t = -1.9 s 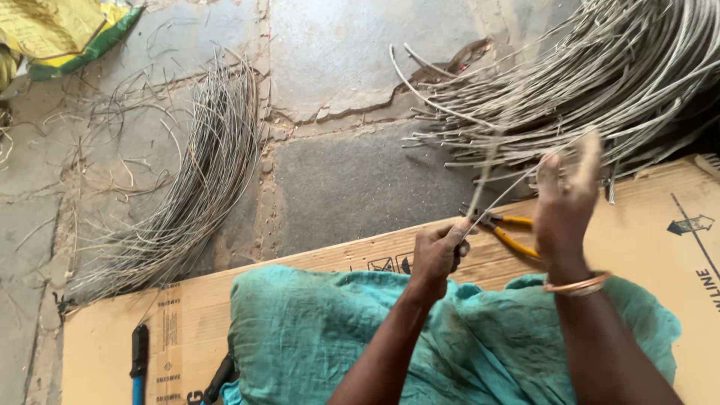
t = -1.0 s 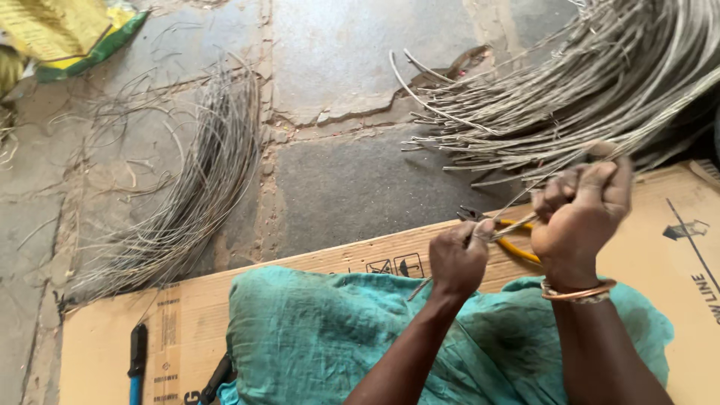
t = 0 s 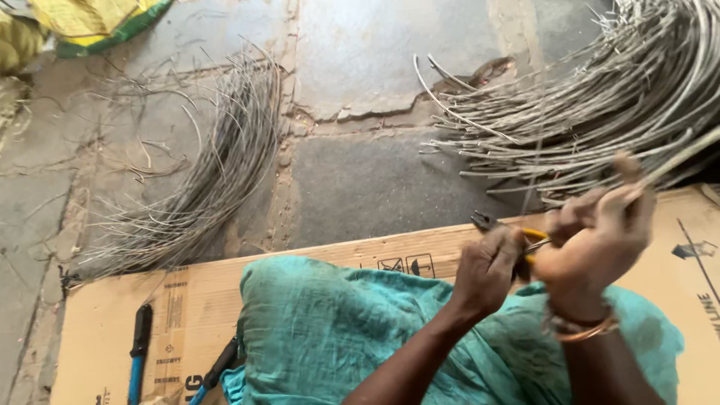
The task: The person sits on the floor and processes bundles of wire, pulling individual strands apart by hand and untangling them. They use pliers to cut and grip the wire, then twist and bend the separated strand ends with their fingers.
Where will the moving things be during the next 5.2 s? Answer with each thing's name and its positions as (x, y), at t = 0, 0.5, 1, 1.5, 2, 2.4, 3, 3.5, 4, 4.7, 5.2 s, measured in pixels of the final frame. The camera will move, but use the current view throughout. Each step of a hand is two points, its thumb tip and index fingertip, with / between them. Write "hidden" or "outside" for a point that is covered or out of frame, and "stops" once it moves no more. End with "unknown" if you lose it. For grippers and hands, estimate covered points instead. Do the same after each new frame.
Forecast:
twisted grey wire cable: (619, 198) (472, 172) (324, 179) (297, 135) (341, 119) (344, 173) (343, 149) (342, 124) (401, 141) (508, 246) (426, 180)
single thin wire strand: (537, 158) (470, 135) (397, 111) (317, 84) (218, 158) (205, 133) (201, 147) hidden hidden hidden hidden
left hand: (519, 232)/(526, 249) (455, 242)/(463, 261) (363, 256)/(390, 262) (328, 197)/(347, 207) (347, 186)/(358, 189) (339, 178)/(354, 186) (325, 180)/(339, 184) (348, 197)/(355, 190) (328, 233)/(328, 227) (359, 238)/(354, 223) (341, 147)/(359, 156)
right hand: (619, 187)/(605, 162) (458, 214)/(475, 167) (382, 204)/(372, 196) (325, 156)/(318, 144) (234, 144)/(219, 155) (209, 113)/(200, 120) (195, 110)/(189, 108) (341, 162)/(344, 154) (471, 207)/(475, 193) (572, 283)/(575, 258) (507, 286)/(492, 254)

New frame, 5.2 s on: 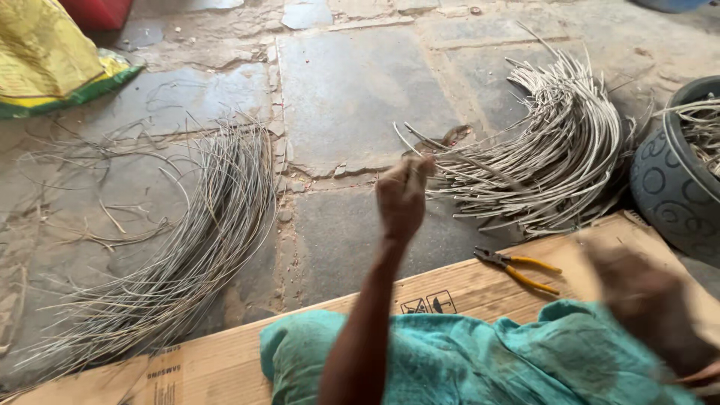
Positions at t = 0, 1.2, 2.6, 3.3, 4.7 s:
twisted grey wire cable: (506, 180) (480, 235) (463, 220) (433, 257) (455, 282)
left hand: (427, 153)/(435, 164) (436, 240)/(432, 234) (456, 228)/(462, 218) (425, 196)/(435, 217) (443, 213)/(452, 233)
right hand: (592, 274)/(574, 245) (521, 253)/(493, 232) (477, 232)/(485, 225) (423, 277)/(421, 266) (451, 309)/(445, 306)

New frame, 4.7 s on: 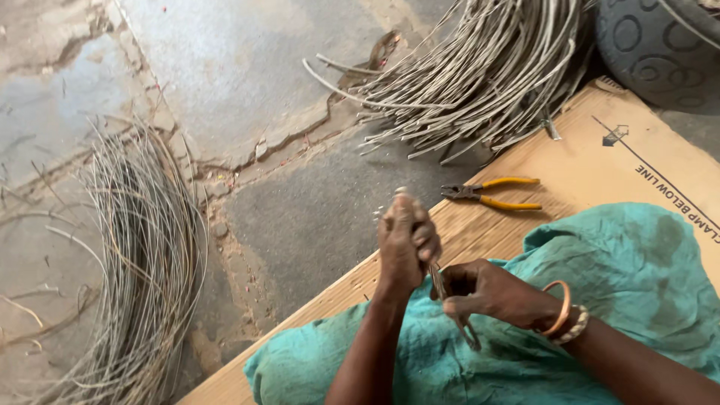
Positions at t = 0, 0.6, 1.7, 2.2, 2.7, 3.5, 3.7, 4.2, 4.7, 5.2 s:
twisted grey wire cable: (436, 276) (412, 245) outside hidden hidden hidden hidden hidden hidden hidden
twisted grey wire cable: hidden hidden hidden hidden (560, 27) (483, 77) (425, 120) (398, 191) (341, 202) (312, 202)
yellow-handled pliers: (486, 194) (486, 194) (486, 194) (486, 194) (486, 194) (486, 194) (486, 194) (486, 194) (484, 191) (471, 187)
left hand: (398, 199)/(417, 218) (364, 195)/(386, 205) (402, 192)/(393, 182) (394, 189)/(383, 180) (399, 184)/(388, 174) (433, 194)/(426, 171) (398, 195)/(399, 178) (349, 229)/(349, 226) (337, 206)/(339, 200) (312, 204)/(310, 209)
right hand: (440, 307)/(433, 297) (424, 271)/(431, 261) outside (531, 59)/(540, 59) (526, 47)/(546, 59) (470, 105)/(471, 107) (418, 148)/(413, 142) (485, 108)/(481, 84) (484, 212)/(483, 176) (471, 199)/(473, 178)

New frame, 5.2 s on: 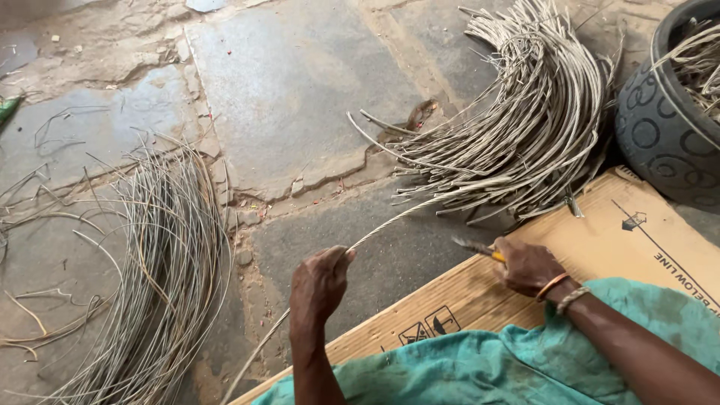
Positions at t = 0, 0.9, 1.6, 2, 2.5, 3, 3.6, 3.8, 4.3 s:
twisted grey wire cable: (351, 250) (363, 259) (363, 246) (387, 328) outside (359, 363) outside outside outside
yellow-handled pliers: (495, 255) (529, 231) (540, 226) (539, 246) (648, 258) (528, 285) (502, 294) (506, 294) (497, 317)
left hand: (352, 252)/(347, 257) (365, 261)/(354, 275) (364, 247)/(352, 259) (373, 350)/(353, 361) (344, 393)/outside (330, 390)/outside outside outside outside
right hand: (497, 267)/(500, 247) (522, 240)/(527, 208) (514, 230)/(531, 234) (524, 266)/(527, 273) (623, 284)/(617, 281) (520, 305)/(543, 304) (493, 330)/(500, 324) (523, 320)/(526, 294) (513, 344)/(524, 318)

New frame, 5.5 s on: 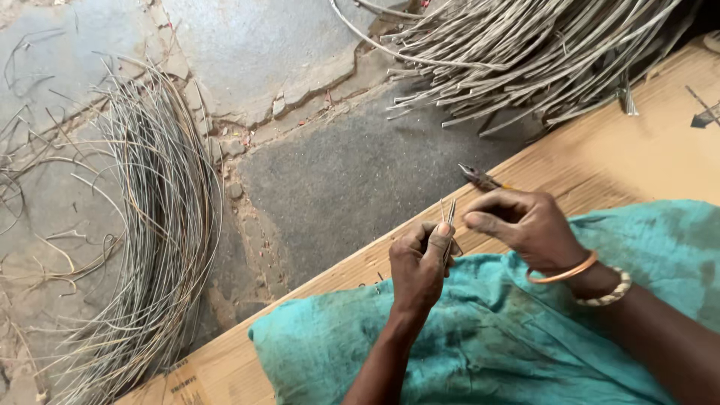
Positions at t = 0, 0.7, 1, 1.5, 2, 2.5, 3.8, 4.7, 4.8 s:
twisted grey wire cable: (441, 242) (455, 266) (472, 266) (476, 267) (475, 264) (485, 252) (484, 243) (493, 239) (490, 239)
left hand: (445, 223)/(452, 239) (466, 249)/(467, 261) (481, 251)/(483, 266) (491, 254)/(483, 268) (489, 249)/(479, 263) (490, 238)/(499, 251) (483, 229)/(491, 242) (490, 234)/(500, 249) (488, 233)/(499, 248)
right hand: (473, 220)/(471, 217) (478, 232)/(471, 231) (499, 237)/(491, 233) (498, 236)/(492, 231) (487, 231)/(492, 214) (501, 225)/(499, 200) (504, 223)/(497, 206) (509, 227)/(503, 217) (506, 225)/(502, 213)

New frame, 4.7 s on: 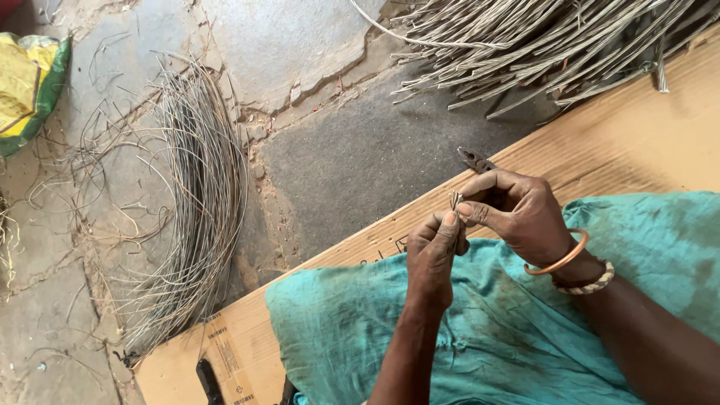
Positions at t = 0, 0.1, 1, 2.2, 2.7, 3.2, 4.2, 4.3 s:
twisted grey wire cable: (452, 219) (450, 219) (453, 228) (469, 236) (465, 236) (464, 329) (506, 272) (508, 272)
left hand: (450, 214)/(461, 229) (449, 213)/(460, 228) (454, 224)/(456, 235) (469, 226)/(467, 230) (475, 230)/(463, 231) (618, 196)/(610, 200) (664, 181)/(642, 160) (659, 188)/(644, 167)
right hand: (466, 208)/(464, 198) (464, 205)/(463, 195) (466, 216)/(468, 208) (486, 229)/(510, 179) (480, 220)/(482, 191) (652, 186)/(645, 176) (700, 127)/(697, 118) (688, 127)/(681, 121)

